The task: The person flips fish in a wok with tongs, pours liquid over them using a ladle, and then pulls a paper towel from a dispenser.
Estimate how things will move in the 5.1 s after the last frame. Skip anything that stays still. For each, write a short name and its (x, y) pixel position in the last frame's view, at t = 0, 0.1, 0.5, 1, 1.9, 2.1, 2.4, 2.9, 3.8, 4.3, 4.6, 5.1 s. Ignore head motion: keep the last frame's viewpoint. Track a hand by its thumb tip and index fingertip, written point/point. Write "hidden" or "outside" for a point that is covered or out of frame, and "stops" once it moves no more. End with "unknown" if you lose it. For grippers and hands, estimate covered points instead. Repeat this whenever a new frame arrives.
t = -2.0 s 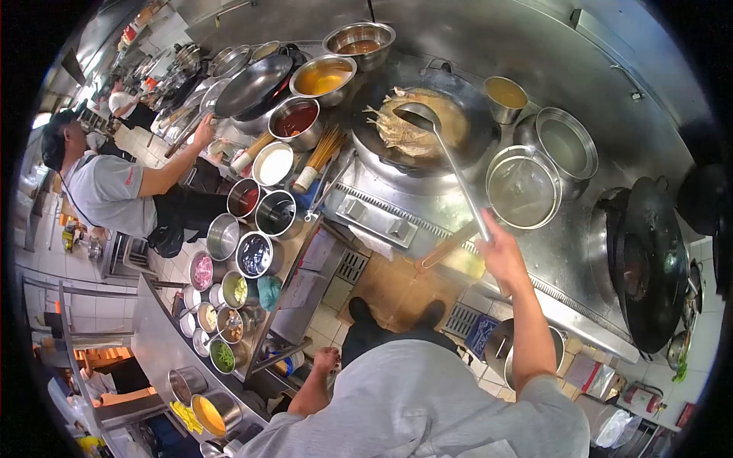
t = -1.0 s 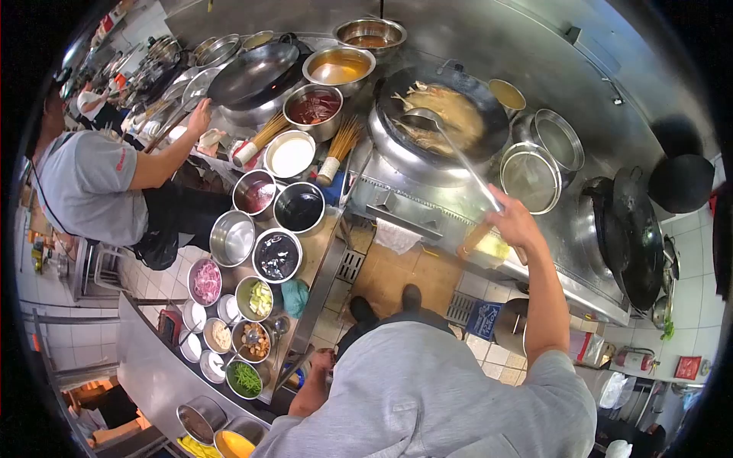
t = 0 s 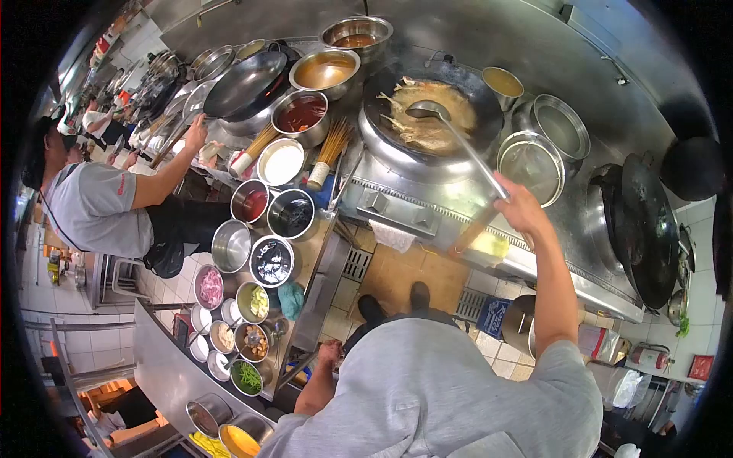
long-handled steel ladle: (472, 153) (467, 151) (460, 136) (494, 133) (465, 108) (468, 115) (486, 139) (506, 163) (454, 133) (452, 122) (458, 115) (491, 118)
left hand: (340, 342)/(343, 344) (340, 339)/(342, 344) (337, 327)/(339, 331) (343, 341)/(342, 341) (341, 337)/(343, 340) (344, 341)/(346, 341) (341, 340)/(343, 341) (339, 328)/(341, 328) (342, 341)/(344, 340) (346, 339)/(349, 340) (347, 338)/(350, 338) (343, 335)/(346, 335)
right hand: (501, 204)/(497, 174) (494, 195)/(490, 168) (480, 183)/(481, 157) (497, 176)/(506, 156) (483, 141)/(483, 118) (487, 155)/(485, 130) (499, 177)/(503, 152) (544, 231)/(549, 203) (502, 180)/(496, 155) (508, 149)/(490, 132) (498, 153)/(490, 132) (507, 165)/(513, 147)

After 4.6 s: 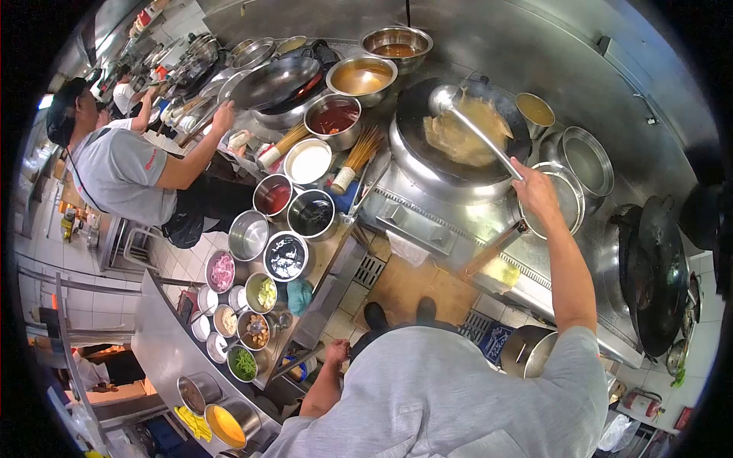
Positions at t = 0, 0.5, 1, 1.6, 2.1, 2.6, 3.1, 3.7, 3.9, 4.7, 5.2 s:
long-handled steel ladle: (486, 140) (517, 147) (459, 166) (451, 167) (490, 150) (507, 163) (520, 195) (530, 179) (530, 183) (532, 192) (531, 196)
right hand: (520, 183)/(515, 161) (527, 196)/(535, 179) (454, 197)/(455, 194) (449, 199)/(451, 198) (481, 190)/(498, 176) (493, 190)/(497, 185) (510, 224)/(515, 212) (546, 235)/(552, 211) (544, 236)/(551, 212) (551, 249)/(555, 223) (547, 257)/(554, 230)

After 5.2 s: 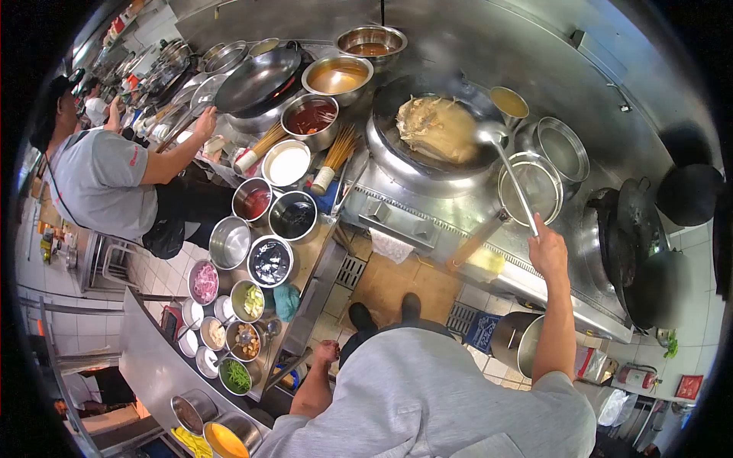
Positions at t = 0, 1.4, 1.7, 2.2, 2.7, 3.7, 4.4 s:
long-handled steel ladle: (514, 183) (467, 197) (451, 170) (498, 133) (497, 140) (495, 166) (492, 159)
batch of whole fish: (435, 127) (444, 125) (454, 120) (447, 123) (445, 123) stops
right hand: (535, 241)/(539, 215) (493, 250)/(491, 232) (463, 217)/(464, 202) (510, 176)/(515, 155) (516, 182)/(514, 163) (507, 214)/(513, 197) (501, 201)/(507, 183)

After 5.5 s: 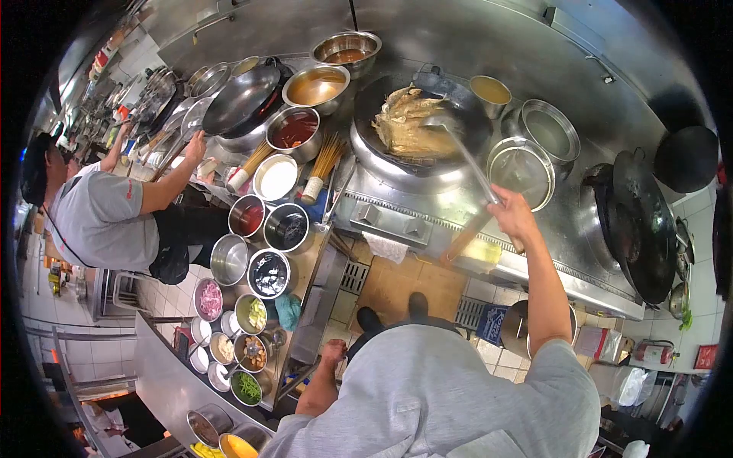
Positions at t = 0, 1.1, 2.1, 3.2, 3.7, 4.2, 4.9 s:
long-handled steel ladle: (471, 164) (454, 139) (462, 159) (482, 168) (490, 186) (485, 150) (464, 132)
batch of whole fish: (411, 124) (412, 123) (411, 124) (412, 121) (422, 117) (434, 118) (441, 124)
left hand: (344, 343)/(346, 345) (344, 340)/(345, 342) (340, 339)/(341, 336) (343, 346)/(344, 346) (343, 330)/(345, 331) (340, 343)/(342, 348) (357, 371)/(357, 375)
right hand: (492, 209)/(494, 190) (474, 184)/(478, 165) (482, 201)/(484, 178) (515, 225)/(515, 199) (515, 241)/(518, 216) (498, 195)/(503, 175) (483, 163)/(481, 146)

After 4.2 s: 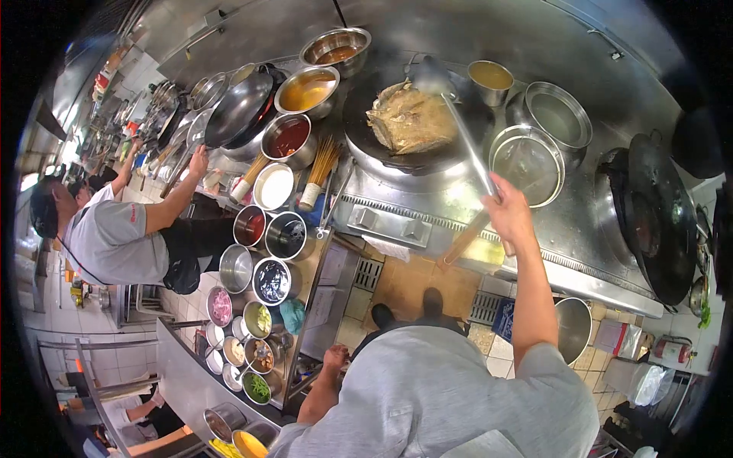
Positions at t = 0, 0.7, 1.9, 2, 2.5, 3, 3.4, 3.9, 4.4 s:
long-handled steel ladle: (471, 148) (452, 127) (445, 125) (444, 124) (457, 136) (442, 119) (472, 129) (482, 195) (447, 203)
batch of whole fish: (411, 118) (426, 121) (422, 120) (423, 120) (420, 121) (418, 121) (414, 121) (394, 125) (387, 121)
left hand: (345, 345)/(347, 350) (360, 373)/(361, 376) (357, 359)/(359, 364) (355, 357)/(358, 360) (357, 340)/(359, 340) (358, 348)/(359, 349) (354, 352)/(354, 351) (350, 327)/(350, 330) (346, 347)/(346, 342)
right hand: (487, 199)/(495, 175) (475, 160)/(473, 142) (471, 161)/(467, 140) (471, 159)/(467, 138) (484, 175)/(481, 155) (468, 151)/(462, 130) (503, 178)/(502, 150) (519, 264)/(522, 231) (480, 265)/(483, 235)

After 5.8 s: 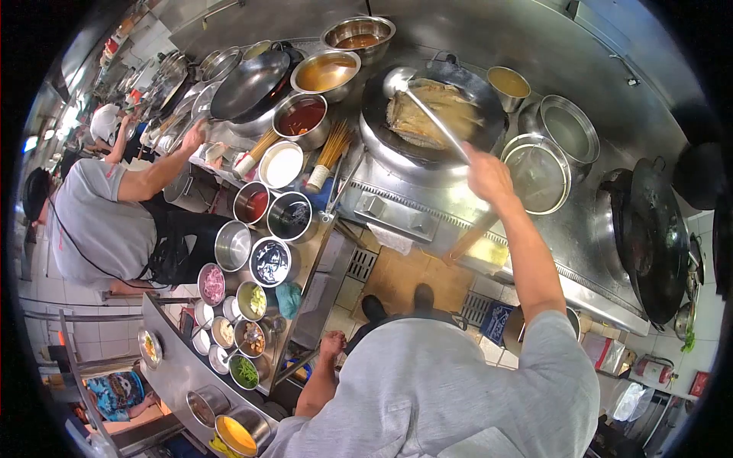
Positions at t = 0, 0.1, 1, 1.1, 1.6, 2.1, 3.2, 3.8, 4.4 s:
long-handled steel ladle: (440, 126) (438, 124) (485, 149) (489, 149) (496, 172) (475, 171) (472, 171) (470, 151) (466, 160)
batch of whole fish: (433, 114) (433, 114) (428, 121) (429, 122) (423, 117) stops
right hand: (477, 169)/(470, 145) (478, 166)/(468, 143) (491, 185)/(496, 169) (497, 188)/(503, 169) (517, 228)/(521, 206) (483, 218)/(490, 200) (483, 223)/(492, 202) (480, 197)/(489, 179) (478, 209)/(486, 188)

